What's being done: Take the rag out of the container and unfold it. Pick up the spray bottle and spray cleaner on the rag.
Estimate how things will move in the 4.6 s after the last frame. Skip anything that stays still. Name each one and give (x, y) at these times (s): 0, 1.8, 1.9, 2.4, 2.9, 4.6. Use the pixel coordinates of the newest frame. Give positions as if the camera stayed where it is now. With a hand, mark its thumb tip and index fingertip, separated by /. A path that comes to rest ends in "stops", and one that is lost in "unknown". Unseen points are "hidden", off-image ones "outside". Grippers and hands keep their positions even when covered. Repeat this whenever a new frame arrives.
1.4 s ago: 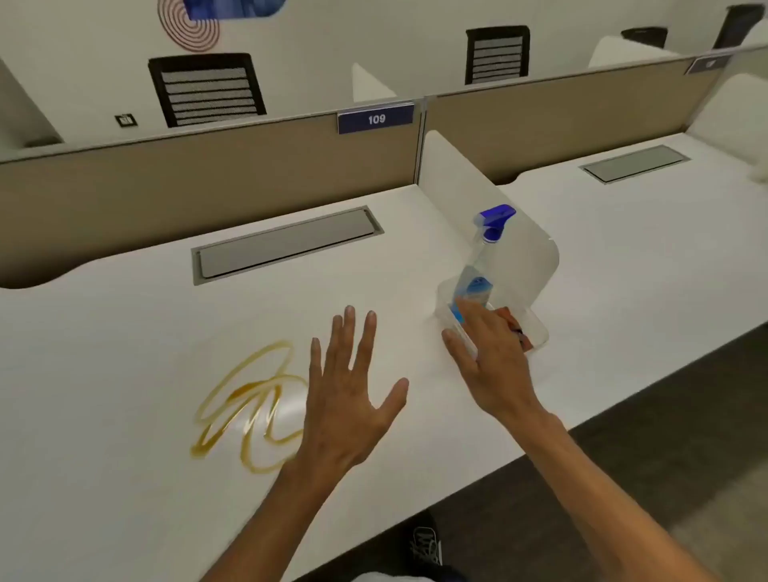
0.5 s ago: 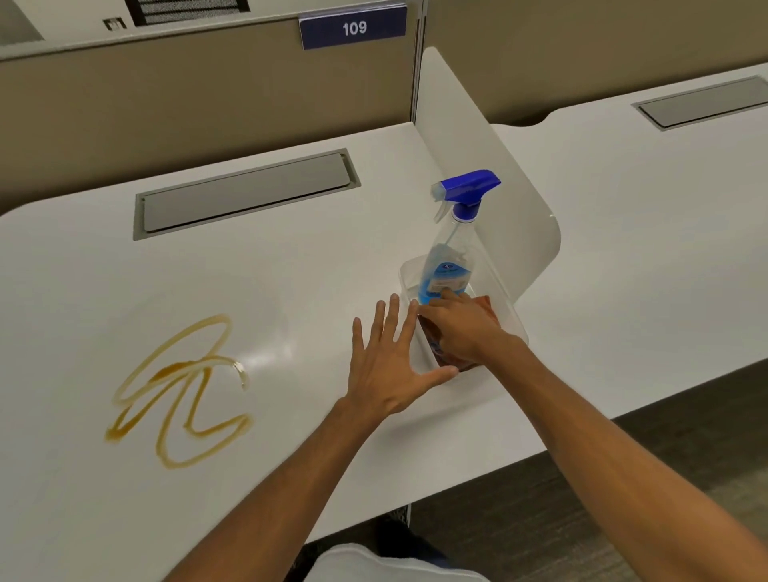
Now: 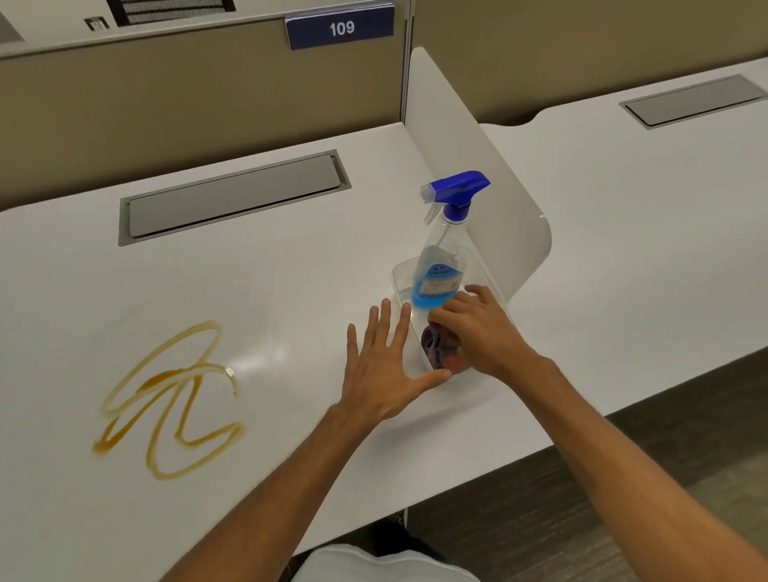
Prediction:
orange rag with grey trim: (443, 347) (281, 372) (285, 371) (291, 375) (274, 369) (242, 365)
clear spray bottle with blue trigger head: (445, 244) (445, 244) (445, 244) (444, 248) (479, 242) (403, 434)
left hand: (447, 368)/(403, 301) (267, 287)/(292, 306) (268, 290)/(293, 306) (283, 278)/(305, 302) (262, 273)/(285, 292) (223, 255)/(249, 281)
right hand: (440, 357)/(436, 326) (370, 334)/(379, 305) (425, 291)/(438, 273) (429, 230)/(442, 211) (441, 196)/(454, 168) (313, 406)/(351, 360)

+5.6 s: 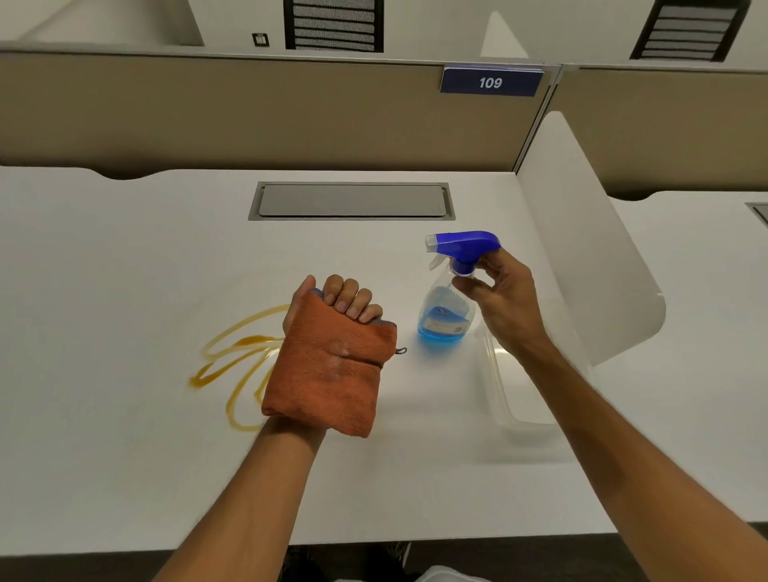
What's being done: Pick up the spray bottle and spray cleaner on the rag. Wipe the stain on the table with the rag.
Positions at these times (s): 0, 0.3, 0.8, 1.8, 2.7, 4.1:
orange rag with grey trim: (329, 366) (332, 364) (334, 364) (267, 395) (324, 345) (286, 402)
left hand: (335, 272)/(348, 298) (332, 273)/(344, 299) (337, 271)/(351, 296) (241, 314)/(239, 335) (119, 396)/(120, 363) (126, 396)/(124, 366)
right hand: (460, 281)/(468, 251) (456, 280)/(464, 251) (455, 279)/(463, 254) (280, 386)/(276, 376) (329, 372)/(327, 332) (271, 432)/(292, 392)

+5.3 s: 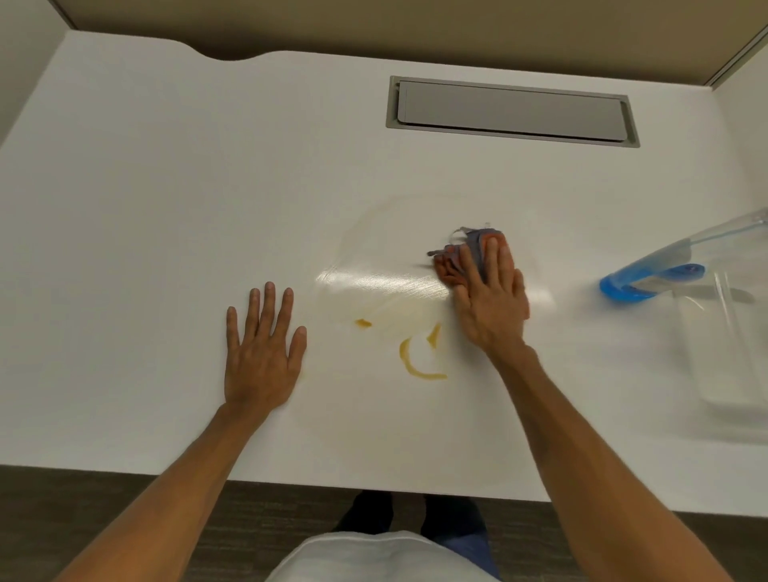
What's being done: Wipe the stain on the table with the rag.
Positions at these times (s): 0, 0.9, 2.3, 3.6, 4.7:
orange rag with grey trim: (469, 257) (481, 291) (444, 189) (315, 346) (361, 353)
left hand: (298, 332)/(283, 293) (267, 341)/(256, 302) (270, 342)/(257, 304) (261, 340)/(256, 305) (260, 341)/(254, 304)
right hand: (460, 283)/(466, 251) (481, 318)/(482, 279) (434, 206)/(440, 179) (306, 385)/(291, 344) (350, 387)/(343, 344)

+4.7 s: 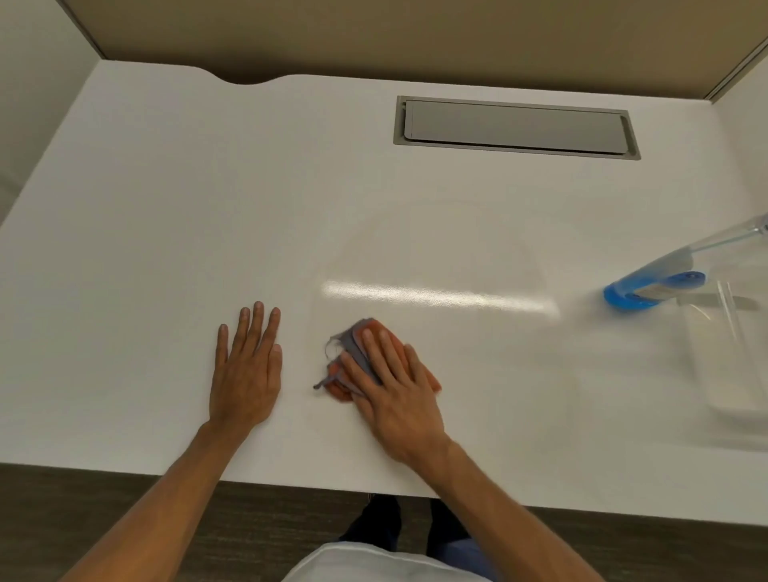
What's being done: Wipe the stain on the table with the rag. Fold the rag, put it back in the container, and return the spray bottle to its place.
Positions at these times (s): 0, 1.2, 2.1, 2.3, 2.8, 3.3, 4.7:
orange rag with grey trim: (370, 360) (346, 330) (426, 351) (425, 359) (437, 361) (457, 365) outside
left hand: (273, 348)/(268, 313) (274, 349)/(269, 312) (275, 348)/(270, 313) (277, 347)/(270, 311) (397, 327)/(381, 308) (426, 353)/(416, 351) outside
right hand: (359, 392)/(352, 351) (337, 358)/(324, 323) (415, 383)/(407, 337) (446, 364)/(453, 318) (470, 363)/(487, 373) (485, 369)/(502, 375) outside

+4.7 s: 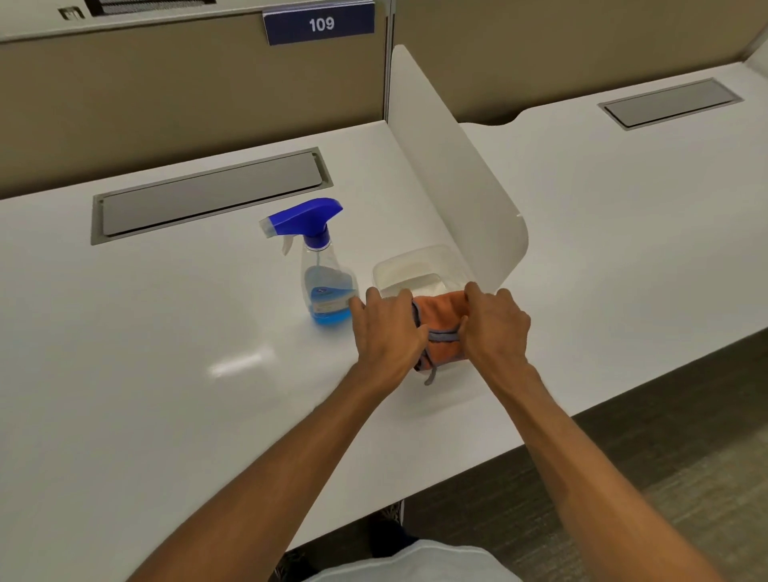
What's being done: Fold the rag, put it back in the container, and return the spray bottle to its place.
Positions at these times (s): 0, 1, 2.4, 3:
clear spray bottle with blue trigger head: (320, 265) (320, 265) (426, 254) (426, 249)
left hand: (428, 315)/(407, 303) (361, 354)/(317, 314) (354, 360)/(318, 317) (357, 363)/(319, 318)
right hand: (477, 316)/(474, 306) (300, 277)/(328, 227) (405, 233)/(423, 216) (404, 230)/(424, 201)

